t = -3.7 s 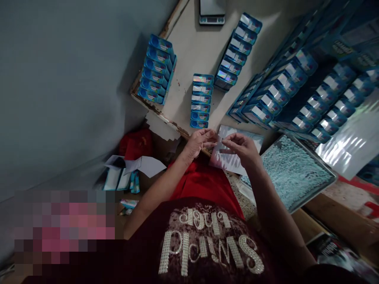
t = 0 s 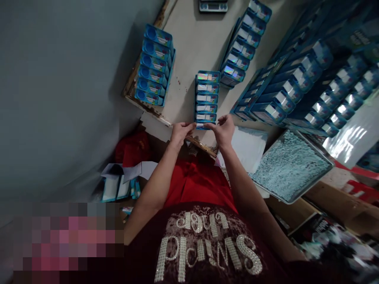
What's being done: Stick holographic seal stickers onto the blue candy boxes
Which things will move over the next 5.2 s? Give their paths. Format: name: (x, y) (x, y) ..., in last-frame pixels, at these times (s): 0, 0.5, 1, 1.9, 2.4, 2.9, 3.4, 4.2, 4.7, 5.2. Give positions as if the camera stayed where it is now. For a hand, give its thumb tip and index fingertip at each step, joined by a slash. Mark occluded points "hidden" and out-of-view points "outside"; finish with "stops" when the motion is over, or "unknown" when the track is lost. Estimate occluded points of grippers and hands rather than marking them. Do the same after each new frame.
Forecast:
holographic seal sticker: hidden hidden hidden hidden hidden hidden hidden (248, 146) (244, 141) (200, 104)
left hand: (198, 121)/(191, 126) (228, 142)/(224, 135) (229, 131)/(230, 131) (226, 130)/(226, 131) (226, 133)/(227, 133) (227, 132)/(228, 132) (235, 136)/(235, 137) (227, 127)/(228, 126) (238, 136)/(235, 138) (193, 94)/(191, 99)
right hand: (205, 121)/(219, 120) (234, 141)/(236, 138) (243, 142)/(242, 135) (232, 139)/(229, 130) (230, 140)/(229, 129) (239, 146)/(238, 143) (242, 139)/(238, 134) (253, 150)/(255, 141) (250, 146)/(250, 137) (208, 100)/(218, 96)

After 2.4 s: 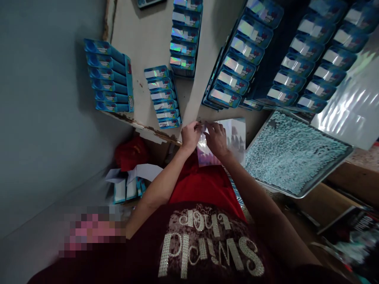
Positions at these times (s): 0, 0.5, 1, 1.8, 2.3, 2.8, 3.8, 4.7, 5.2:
holographic seal sticker: hidden hidden hidden (219, 138) (205, 134) (122, 102) (78, 39) (82, 40) (94, 51)
left hand: (200, 127)/(202, 127) (202, 126)/(204, 126) (209, 129)/(210, 130) (202, 121)/(203, 119) (197, 129)/(202, 131) (123, 95)/(127, 101) (75, 36)/(81, 38) (65, 18)/(85, 45) unknown
right hand: (206, 134)/(205, 123) (216, 139)/(215, 136) (216, 131)/(213, 126) (223, 142)/(225, 132) (206, 138)/(210, 128) (130, 99)/(150, 92) (101, 42)/(105, 31) (111, 47)/(120, 38) unknown

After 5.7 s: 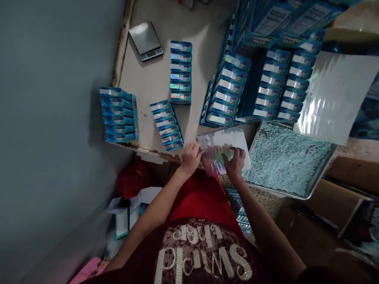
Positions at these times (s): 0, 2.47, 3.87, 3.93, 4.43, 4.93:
row of six blue candy boxes: (118, 115) hidden (133, 125) stops
holographic seal sticker: hidden (121, 142) (126, 116) (127, 117) (128, 114) (122, 116)
right hand: (221, 153)/(226, 148) (111, 148)/(133, 143) unknown

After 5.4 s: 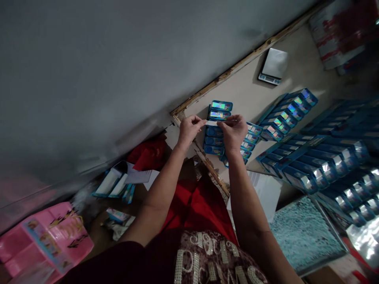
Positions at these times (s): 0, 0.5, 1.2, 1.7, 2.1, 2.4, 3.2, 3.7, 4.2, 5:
holographic sticker sheet: (257, 196) (257, 196) (257, 200) (250, 195) (248, 194) (260, 196) (255, 193) stops
holographic seal sticker: hidden hidden hidden hidden hidden (271, 205) (221, 151) (211, 132) stops

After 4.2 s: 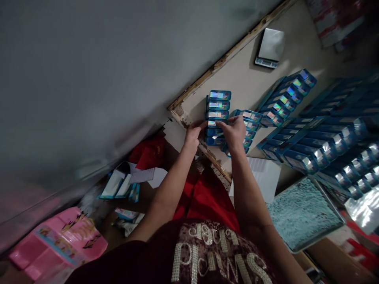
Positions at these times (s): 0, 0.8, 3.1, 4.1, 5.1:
holographic sticker sheet: (257, 179) (257, 179) (258, 183) (258, 179) (263, 188)
holographic seal sticker: hidden hidden hidden (272, 190) (218, 150)
left hand: (207, 121)/(203, 120) (209, 134)/(205, 139) (262, 165)/(264, 164) (260, 160)/(261, 159) (215, 147)/(211, 149)
right hand: (221, 121)/(229, 121) (217, 133)/(228, 130) (276, 174)/(273, 167) (271, 188)/(269, 186) (226, 149)/(225, 152)

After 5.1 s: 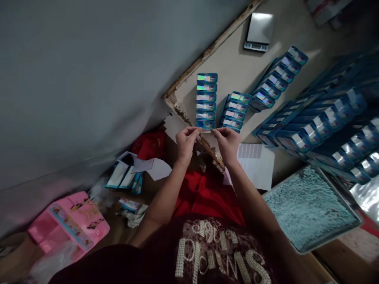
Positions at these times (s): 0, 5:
holographic seal sticker: (206, 131) (209, 93)

